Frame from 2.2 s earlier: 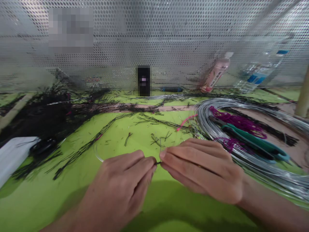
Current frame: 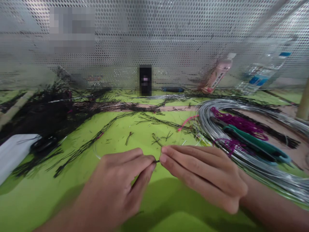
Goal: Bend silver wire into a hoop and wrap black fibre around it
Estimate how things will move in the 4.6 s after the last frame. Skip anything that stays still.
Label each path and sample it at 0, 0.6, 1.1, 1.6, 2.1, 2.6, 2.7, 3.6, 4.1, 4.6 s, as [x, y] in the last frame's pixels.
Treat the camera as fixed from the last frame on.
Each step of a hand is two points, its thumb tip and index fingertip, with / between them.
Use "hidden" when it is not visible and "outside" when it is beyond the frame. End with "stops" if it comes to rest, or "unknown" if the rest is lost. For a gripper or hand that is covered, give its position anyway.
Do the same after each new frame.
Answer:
silver wire with black fibre wrapping: [158, 162] [160, 165] [159, 166] [159, 164] [159, 164] [162, 168] [160, 165] [161, 164] [158, 161] [160, 163]
left hand: [152, 163]/[151, 175] [152, 167]/[155, 175] [152, 168]/[155, 179] [152, 166]/[154, 176] [152, 165]/[154, 176] [155, 169]/[156, 180] [153, 168]/[155, 181] [155, 165]/[157, 174] [151, 163]/[154, 169] [154, 164]/[156, 172]
right hand: [175, 173]/[164, 161] [168, 163]/[163, 171] [164, 169]/[162, 165] [164, 165]/[162, 166] [169, 165]/[164, 163] [169, 167]/[165, 171] [173, 166]/[164, 166] [166, 163]/[164, 167] [173, 170]/[164, 167] [165, 161]/[165, 167]

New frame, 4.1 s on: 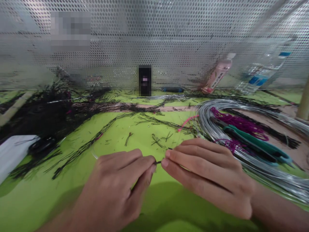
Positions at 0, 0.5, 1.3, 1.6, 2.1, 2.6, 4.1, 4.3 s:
silver wire with black fibre wrapping: [158, 162] [161, 164] [160, 168] [161, 169] [159, 165] stops
left hand: [151, 165]/[154, 171] [154, 166]/[156, 174] [152, 169]/[157, 177] [153, 172]/[156, 183] [149, 168]/[153, 178] [152, 167]/[153, 176] [153, 167]/[158, 172] [154, 167]/[158, 172]
right hand: [173, 172]/[165, 169] [165, 162]/[165, 169] [164, 170]/[165, 169] [161, 163]/[165, 175] [176, 174]/[165, 169] [169, 165]/[163, 163] [161, 160]/[163, 170] [160, 159]/[163, 174]

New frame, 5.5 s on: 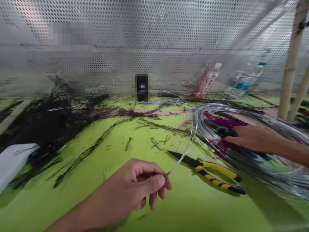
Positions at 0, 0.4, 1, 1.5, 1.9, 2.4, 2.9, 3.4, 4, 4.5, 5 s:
silver wire with black fibre wrapping: [170, 172] [170, 165] [152, 138] [151, 143] [159, 148] [159, 151] [158, 150] [164, 159] [168, 169] [153, 165] [145, 161]
green-handled pliers: hidden hidden hidden [180, 164] [176, 160] [171, 158] [171, 162] [172, 162] [172, 164] [146, 154] [140, 144]
left hand: [166, 178]/[168, 194] [159, 174]/[166, 175] [138, 150]/[142, 159] [141, 154]/[141, 179] [151, 159]/[155, 183] [154, 158]/[159, 180] [153, 157]/[157, 186] [155, 166]/[157, 202] [159, 169]/[168, 203] [146, 170]/[155, 206] unknown

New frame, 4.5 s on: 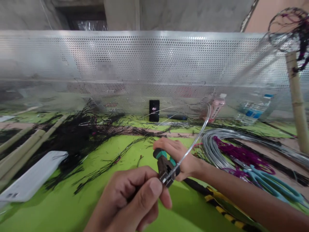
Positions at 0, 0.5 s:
green-handled pliers: [167, 165] [161, 160]
left hand: [166, 176]/[170, 206] [160, 172]/[164, 204]
right hand: [166, 167]/[153, 151] [155, 156]/[144, 145]

